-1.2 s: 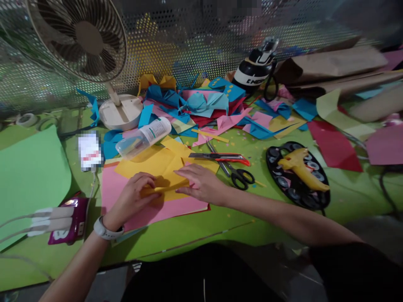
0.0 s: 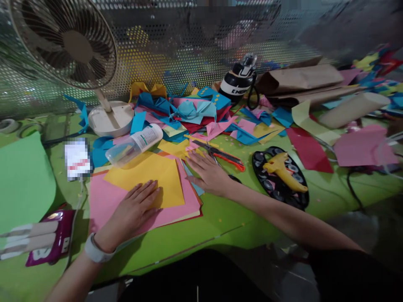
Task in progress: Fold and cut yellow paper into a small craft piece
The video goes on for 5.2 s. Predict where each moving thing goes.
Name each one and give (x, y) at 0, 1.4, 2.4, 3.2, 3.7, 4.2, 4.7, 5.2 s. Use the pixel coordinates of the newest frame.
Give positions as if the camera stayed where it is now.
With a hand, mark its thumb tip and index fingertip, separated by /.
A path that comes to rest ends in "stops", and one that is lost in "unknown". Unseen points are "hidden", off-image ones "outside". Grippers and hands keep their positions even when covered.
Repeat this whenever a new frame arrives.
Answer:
yellow paper square: (165, 186) (143, 181) (153, 186) (154, 189) (153, 189) (154, 189) (155, 189) (158, 188)
left hand: (158, 210)/(163, 189) (133, 186)/(129, 184) (152, 205)/(155, 205) (148, 198)/(140, 203) (136, 192)/(123, 203) (174, 242)/(167, 196) (174, 240)/(167, 197) (151, 199)/(153, 199)
right hand: (186, 180)/(183, 161) (155, 196)/(150, 184) (165, 202)/(165, 201) (164, 197)/(173, 196) (164, 196)/(176, 194) (165, 195)/(176, 195) (165, 195)/(176, 195) (164, 196)/(171, 194)

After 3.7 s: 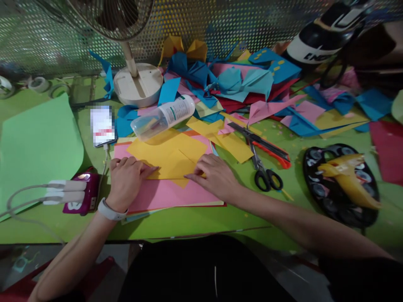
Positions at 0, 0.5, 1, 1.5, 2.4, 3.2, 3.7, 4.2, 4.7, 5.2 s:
left hand: (156, 167)/(142, 175) (190, 221)/(188, 177) (190, 220)/(188, 177) (171, 177)/(173, 177) (165, 174)/(160, 177) (152, 177)/(144, 181) (183, 192)/(189, 168) (181, 192)/(187, 171) (189, 201)/(187, 171) (189, 203)/(189, 174)
right hand: (185, 176)/(197, 176) (187, 175)/(197, 177) (187, 175)/(197, 177) (186, 176)/(192, 175) (192, 175)/(201, 177) (197, 175)/(205, 177) (195, 174)/(203, 176) (201, 174)/(208, 176) (208, 172)/(215, 175) (213, 171)/(222, 175)

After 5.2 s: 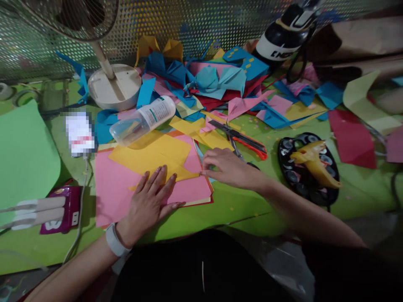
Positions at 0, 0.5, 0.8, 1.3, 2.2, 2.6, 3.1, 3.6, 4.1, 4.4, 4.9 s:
left hand: (179, 205)/(176, 177) (180, 209)/(175, 180) (181, 211)/(170, 175) (166, 221)/(146, 181) (160, 222)/(139, 185) (150, 203)/(147, 181) (151, 191)/(158, 184) (150, 181)/(151, 179) (174, 192)/(170, 171) (180, 195)/(171, 171) (185, 204)/(172, 169)
right hand: (198, 171)/(207, 174) (172, 223)/(169, 178) (173, 226)/(171, 178) (189, 214)/(186, 172) (193, 218)/(187, 177) (200, 185)/(188, 178) (184, 182)/(177, 179) (177, 172)/(182, 172) (176, 170)/(181, 171) (177, 171)/(182, 173) (176, 169)/(184, 171)

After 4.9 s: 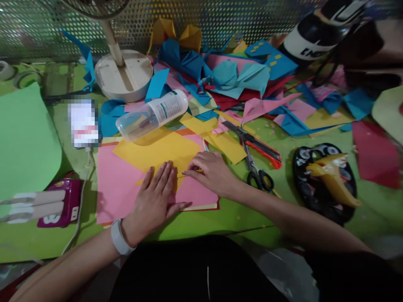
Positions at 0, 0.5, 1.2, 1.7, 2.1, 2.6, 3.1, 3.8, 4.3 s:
yellow paper square: (173, 173) (172, 170) (168, 174) (168, 175) (167, 177) (168, 174) (168, 179) (170, 180) (172, 182)
left hand: (189, 207)/(179, 169) (188, 206)/(181, 169) (179, 211)/(165, 172) (175, 213)/(159, 175) (165, 216)/(146, 176) (158, 211)/(149, 176) unknown
right hand: (183, 169)/(190, 172) (196, 162)/(198, 161) (177, 214)/(176, 171) (177, 216)/(174, 171) (186, 212)/(180, 174) (193, 187)/(191, 169) (173, 181)/(182, 182) (185, 191)/(170, 192) (189, 199)/(171, 200)

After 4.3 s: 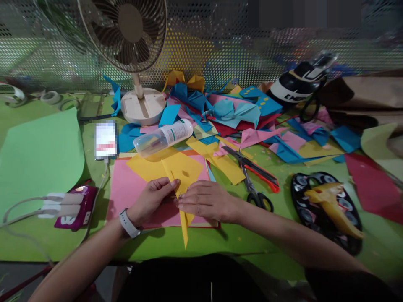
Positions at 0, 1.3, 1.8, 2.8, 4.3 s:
yellow paper square: (178, 195) (182, 187) (183, 186) (181, 168) (180, 178)
left hand: (180, 183)/(176, 194) (183, 190)/(184, 196) (183, 188)/(184, 197) (172, 176)/(171, 174) (182, 185)/(176, 191)
right hand: (193, 211)/(177, 212) (181, 190)/(187, 190) (182, 191)/(186, 189) (183, 177)/(183, 172) (184, 183)/(191, 182)

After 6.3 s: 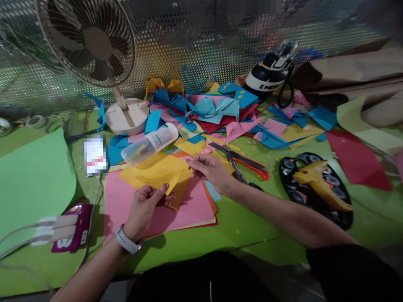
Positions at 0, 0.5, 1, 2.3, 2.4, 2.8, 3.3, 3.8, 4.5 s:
left hand: (170, 186)/(162, 194) (172, 189)/(163, 196) (177, 195)/(177, 194) (169, 195)/(168, 202) (168, 197)/(167, 204) (178, 209)/(176, 211) (167, 203)/(165, 209) (163, 198)/(166, 191) (167, 188)/(166, 185)
right hand: (184, 162)/(191, 172) (174, 183)/(185, 186) (173, 190)/(185, 192) (186, 170)/(191, 178) (186, 169)/(186, 176) (179, 212)/(181, 208) (186, 193)/(186, 195) (180, 190)/(175, 188) (177, 183)/(200, 189)

